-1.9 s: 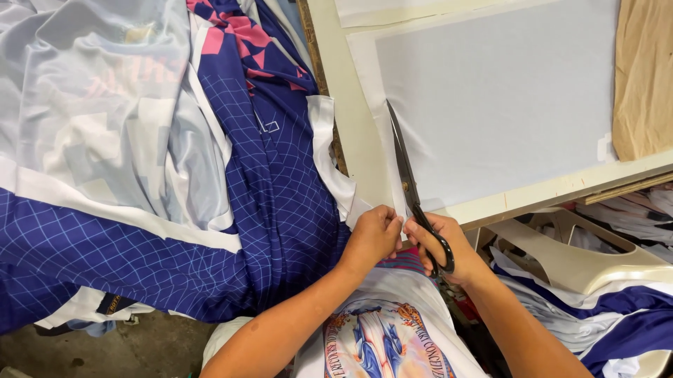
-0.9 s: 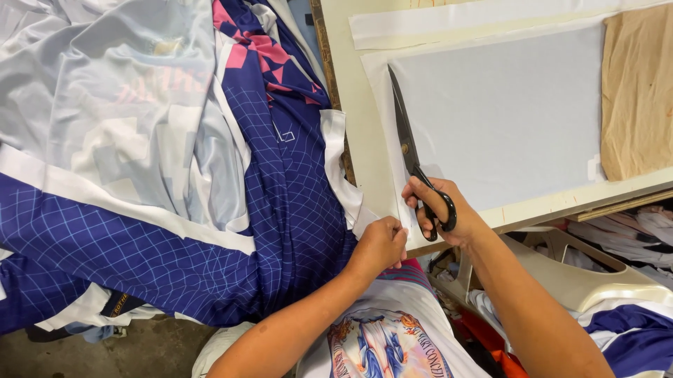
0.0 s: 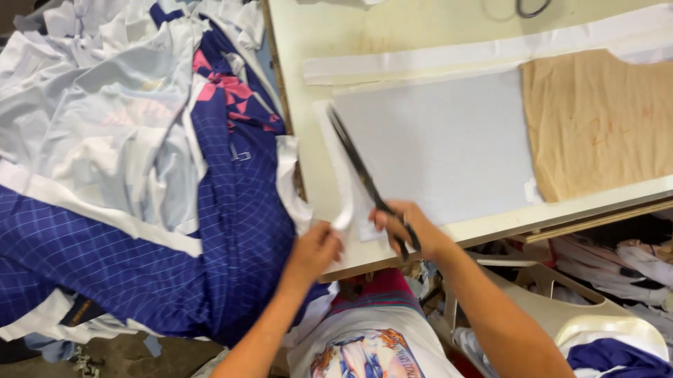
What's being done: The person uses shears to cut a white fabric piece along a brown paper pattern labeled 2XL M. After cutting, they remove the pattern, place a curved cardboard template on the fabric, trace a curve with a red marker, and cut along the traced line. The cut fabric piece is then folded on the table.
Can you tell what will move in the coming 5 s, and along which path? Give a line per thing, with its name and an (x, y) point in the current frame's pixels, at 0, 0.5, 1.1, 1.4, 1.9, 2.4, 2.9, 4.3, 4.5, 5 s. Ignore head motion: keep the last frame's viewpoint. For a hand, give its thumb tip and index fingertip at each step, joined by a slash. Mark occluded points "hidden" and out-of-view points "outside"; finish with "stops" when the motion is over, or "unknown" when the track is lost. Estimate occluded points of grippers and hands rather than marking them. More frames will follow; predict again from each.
black tailor's shears: (370, 184) (525, 272) (568, 257) (547, 231) (546, 222) (544, 225) (559, 222) outside outside outside
short white fabric strip: (339, 168) (292, 69) (292, 69) (292, 69) (292, 69) (292, 69) (292, 69) hidden hidden hidden
long white fabric strip: (505, 49) (505, 49) (505, 49) (505, 49) (505, 49) (505, 49) (535, 45) outside (642, 5) outside
pale blue printed fabric panel: (494, 142) (501, 145) (509, 145) (509, 141) stops
left hand: (336, 235)/(339, 233) (362, 94)/(366, 91) (385, 106)/(384, 106) (382, 113)/(388, 118) (378, 107)/(382, 98) (353, 74)/(349, 57) (424, 47)/(422, 47) outside (670, 31)/outside outside/(667, 112)
right hand: (375, 213)/(376, 226) (530, 309)/(521, 307) (562, 287)/(550, 289) (542, 263)/(535, 266) (543, 255)/(537, 257) (539, 260)/(533, 262) (555, 257)/(553, 256) outside outside outside

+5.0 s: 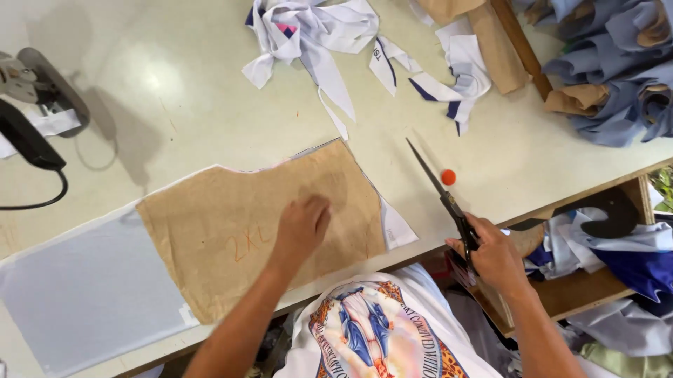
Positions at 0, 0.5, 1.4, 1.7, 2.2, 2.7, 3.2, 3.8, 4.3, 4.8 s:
black tailor's shears: (447, 200) (438, 182) (430, 180) stops
brown paper pattern labeled 2XL M: (265, 231) (265, 231) (265, 231) (257, 228) (255, 229) (244, 229) (214, 185) (208, 143) (207, 117) (202, 113)
left hand: (326, 208)/(327, 202) (325, 270)/(324, 261) (311, 280)/(313, 273) (317, 282)/(315, 272) (322, 284)/(315, 271) (310, 263)/(305, 264) (146, 180)/(141, 199) (282, 112)/(277, 113) (292, 119)/(285, 102) (255, 234)/(257, 225)
right hand: (446, 239)/(462, 214) (432, 222)/(463, 184) (377, 248)/(388, 247) (371, 243)/(372, 246) (355, 241)/(355, 242) (312, 254)/(310, 249) (453, 188)/(446, 176) (451, 183)/(457, 173) (454, 173)/(462, 159) (447, 285)/(456, 274)

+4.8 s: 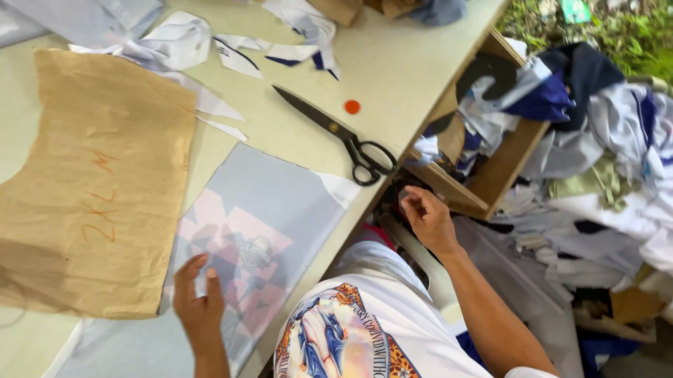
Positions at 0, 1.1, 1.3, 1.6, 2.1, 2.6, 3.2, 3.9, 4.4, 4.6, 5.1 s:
curved cardboard template: hidden hidden hidden (493, 110) (320, 232) (327, 218) (321, 215) (315, 219) (314, 220) (312, 221) (310, 217)
left hand: (208, 269)/(205, 260) (292, 240)/(292, 234) (288, 245)/(287, 237) (246, 270)/(253, 262) (256, 281)/(262, 272) (288, 261)/(287, 249) (299, 261)/(301, 246) (298, 261)/(300, 242) (289, 262)/(288, 243) (294, 263)/(288, 243) (300, 266)/(287, 243)
right hand: (407, 203)/(408, 189) (445, 104)/(456, 107) (454, 106)/(465, 106) (503, 125)/(514, 128) (344, 247)/(337, 238) (351, 212)/(353, 199) (348, 212)/(351, 205) (322, 226)/(331, 199) (318, 232)/(328, 199) (313, 232)/(325, 199) (308, 226)/(323, 195)

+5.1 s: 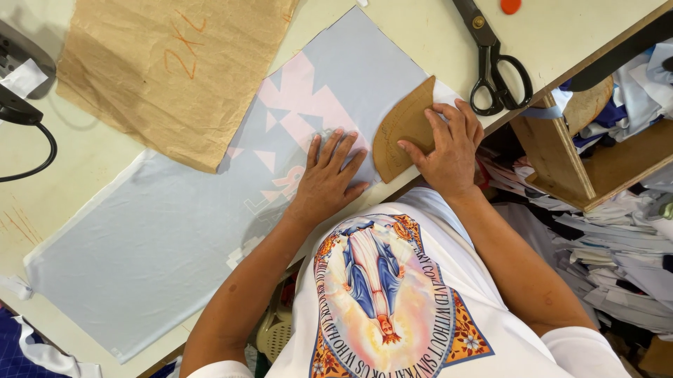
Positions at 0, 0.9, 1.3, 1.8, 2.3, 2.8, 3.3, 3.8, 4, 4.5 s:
left hand: (369, 182)/(365, 152) (326, 161)/(334, 151) (358, 173)/(372, 170) (359, 176)/(373, 172) (358, 177)/(374, 172) (357, 177)/(375, 172) (358, 175)/(376, 171) stops
right hand: (397, 141)/(428, 111) (395, 140)/(427, 110) (392, 140)/(426, 109) (391, 141)/(425, 110) (392, 141)/(425, 109) (393, 140)/(424, 109) (392, 140)/(424, 107) (392, 139)/(425, 107) (392, 140)/(425, 107) (385, 154)/(415, 105)

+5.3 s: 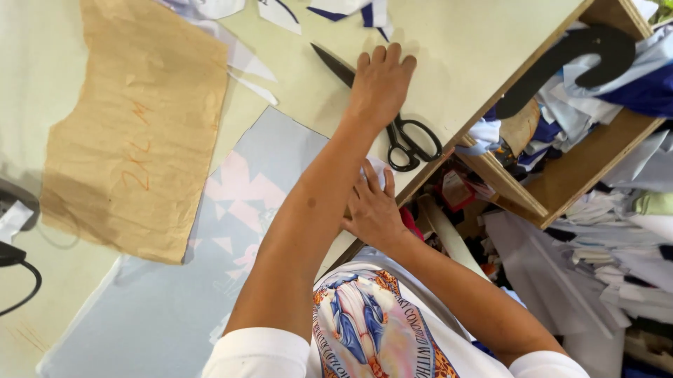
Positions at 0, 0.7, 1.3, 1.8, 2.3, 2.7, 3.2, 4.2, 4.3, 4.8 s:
round red marking chalk: (344, 136) (311, 172) (323, 167) (322, 169) (321, 168) (321, 167) (321, 168) (342, 145) (338, 149) (305, 203)
left hand: (388, 78)/(401, 69) (309, 178)/(308, 165) (320, 168)/(317, 171) (320, 169)/(315, 171) (320, 170)/(316, 171) (320, 169)/(316, 171) (320, 170)/(316, 171) (342, 147)/(334, 151) (339, 152)/(330, 156) (306, 204)/(303, 212)
right hand: (335, 214)/(341, 178) (327, 227)/(338, 175) stops

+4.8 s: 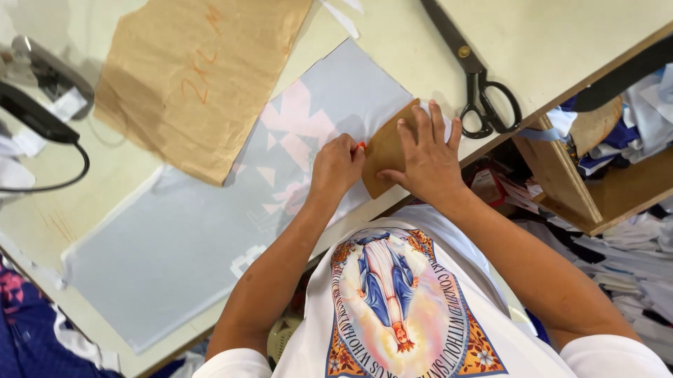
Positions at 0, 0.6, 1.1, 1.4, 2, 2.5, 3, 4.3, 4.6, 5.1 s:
black tailor's shears: (465, 54) (465, 54) (465, 54) (465, 54) (465, 54) (465, 54) (465, 54) (518, 143) (467, 225) (404, 271)
round red marking chalk: (360, 147) (368, 199) (306, 222) (294, 227) (299, 292) (320, 300) (366, 214) (442, 62) stops
curved cardboard template: (387, 150) (388, 152) (408, 138) (413, 138) (422, 122) (427, 121) outside hidden hidden hidden
left hand: (358, 150)/(352, 158) (371, 203)/(367, 210) (307, 226)/(313, 229) (297, 229)/(304, 231) (302, 291)/(312, 289) (322, 296)/(331, 293) (369, 217)/(369, 206) (293, 197)/(296, 184) (260, 227)/(267, 215) (334, 205)/(341, 202)
right hand: (380, 177)/(402, 124) (379, 178)/(403, 122) (417, 145)/(417, 107) (440, 114)/(406, 100) (453, 104)/(424, 81) (441, 81)/(440, 81) (492, 28)/outside (515, 175)/(523, 167) (459, 262)/(461, 247) (411, 313)/(414, 292)

